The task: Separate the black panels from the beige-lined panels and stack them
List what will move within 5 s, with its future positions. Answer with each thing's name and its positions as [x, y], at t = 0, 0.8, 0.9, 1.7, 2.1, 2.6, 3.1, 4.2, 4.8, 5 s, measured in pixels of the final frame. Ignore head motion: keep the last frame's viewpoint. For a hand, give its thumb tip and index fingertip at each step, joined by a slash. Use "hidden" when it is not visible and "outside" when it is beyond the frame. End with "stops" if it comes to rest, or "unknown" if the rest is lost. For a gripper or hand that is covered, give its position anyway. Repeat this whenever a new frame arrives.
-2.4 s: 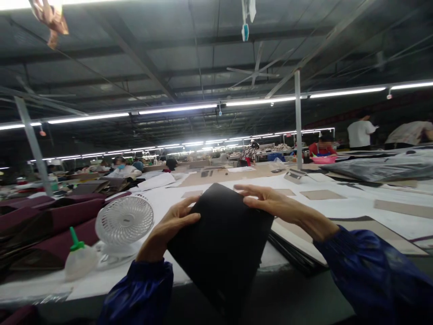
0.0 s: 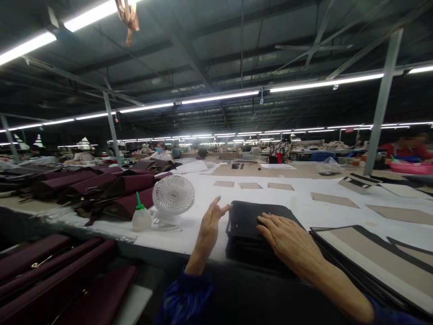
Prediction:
left hand: [219, 204]/[225, 198] [218, 223]/[237, 220] [207, 225]/[227, 220] [217, 218]/[222, 207] [231, 220]/[222, 200] [228, 225]/[230, 214] [233, 227]/[246, 219] [239, 215]/[231, 203] [235, 216]/[231, 205] [235, 217]/[232, 206]

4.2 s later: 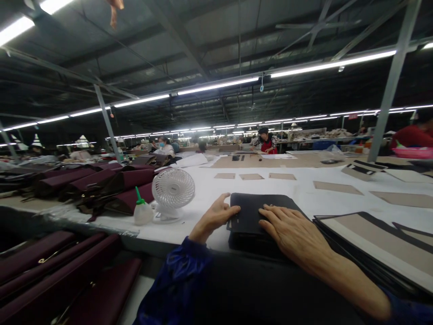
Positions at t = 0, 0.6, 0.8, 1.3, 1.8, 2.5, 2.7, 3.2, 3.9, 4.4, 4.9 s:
left hand: [242, 206]/[232, 195] [238, 207]/[232, 197] [237, 208]/[234, 198] [234, 201]/[235, 199] [238, 207]/[233, 194] [225, 197]/[228, 200] [220, 198]/[226, 203] [223, 205]/[240, 206] [230, 209]/[231, 198] [229, 211]/[234, 200] [230, 210]/[229, 201]

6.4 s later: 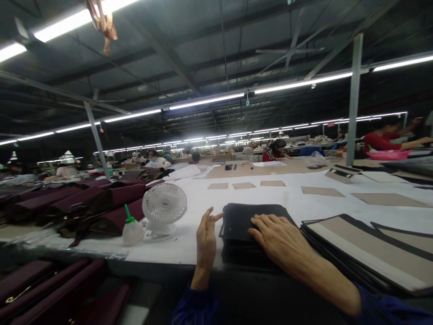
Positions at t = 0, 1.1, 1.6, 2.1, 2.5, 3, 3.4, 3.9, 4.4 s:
black panel with beige lining: [359, 246] [359, 246] [359, 246] [359, 246] [363, 242] [375, 247] [397, 237] [422, 226] [409, 296]
left hand: [213, 216]/[215, 209] [227, 216]/[220, 204] [227, 218]/[219, 206] [248, 241]/[248, 222] [250, 239]/[243, 217] [250, 239]/[242, 216] [243, 234]/[238, 214] [241, 232]/[236, 213] [280, 242]/[265, 217]
right hand: [253, 229]/[252, 224] [301, 191]/[277, 185] [297, 211]/[284, 204] [412, 307]/[378, 258] [408, 274]/[378, 252] outside/[396, 266] unknown

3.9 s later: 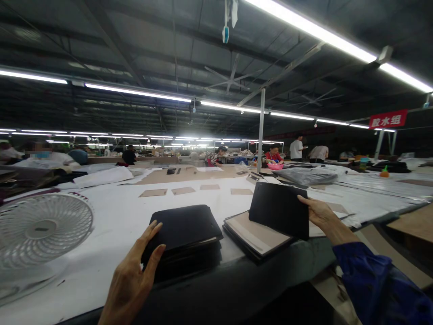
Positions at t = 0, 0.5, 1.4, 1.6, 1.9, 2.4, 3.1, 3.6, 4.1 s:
black panel with beige lining: [279, 209] [265, 259] [259, 279] [262, 278] [264, 279] [218, 251] [175, 225] [180, 226] [180, 226]
black panel with beige lining: [256, 233] [256, 233] [256, 233] [256, 233] [256, 233] [256, 233] [256, 233] [256, 233] [272, 198]
left hand: [161, 245]/[159, 223] [190, 246]/[182, 223] [192, 247]/[199, 235] [195, 249]/[200, 232] [202, 252]/[209, 247] [110, 233]/[127, 220] [119, 232]/[140, 218] [117, 238]/[130, 225] [127, 240]/[121, 224]
right hand: [295, 198]/[298, 196] [277, 209]/[272, 203] [279, 251]/[264, 219] [280, 253]/[265, 220] [282, 263]/[265, 224] unknown

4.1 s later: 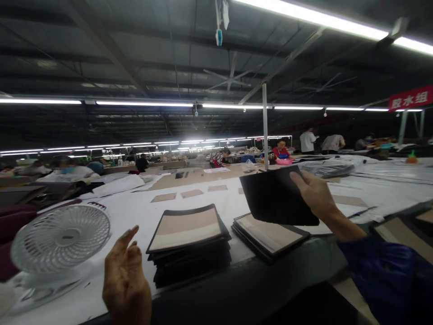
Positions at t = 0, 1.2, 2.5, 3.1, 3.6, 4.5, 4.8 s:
black panel with beige lining: [279, 196] [192, 210] [191, 224] [193, 224] [193, 224] hidden hidden
black panel with beige lining: [271, 233] [271, 233] [271, 233] [271, 233] [263, 197] [183, 225] [187, 225]
left hand: [138, 244]/[132, 229] [126, 232]/[133, 216] [169, 236]/[167, 225] [167, 237]/[168, 224] [157, 236]/[160, 223] [167, 243]/[161, 223] [165, 242]/[163, 224]
right hand: [289, 174]/[286, 179] [220, 186]/[215, 177] [211, 212]/[208, 210] [274, 270]/[263, 236] [282, 175]/[282, 184] [212, 224]/[202, 224] [242, 235]/[229, 213]

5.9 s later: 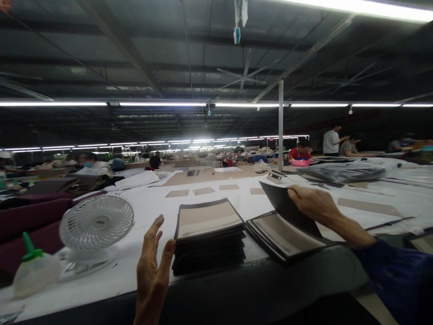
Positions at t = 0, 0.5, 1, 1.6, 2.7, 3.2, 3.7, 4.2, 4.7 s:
black panel with beige lining: [290, 206] [236, 180] [210, 220] [211, 212] [207, 219] [207, 219] [207, 219] [207, 219] hidden
black panel with beige lining: [283, 235] [283, 235] [283, 235] [283, 235] [283, 235] [276, 226] [262, 194] [200, 208] [205, 216]
left hand: [172, 237]/[162, 218] [218, 228]/[187, 210] [180, 207]/[161, 191] [187, 203]/[186, 197] [177, 204]/[177, 202] [171, 213]/[172, 209] [163, 213]/[175, 207] [165, 218]/[174, 206] [163, 222]/[182, 212]
right hand: [291, 192]/[288, 193] [261, 195]/[265, 187] [236, 192]/[235, 182] [222, 199]/[223, 193] [273, 242]/[271, 223] [295, 241]/[284, 232] [277, 168]/[275, 170] [208, 220]/[200, 210] [226, 238]/[212, 228]

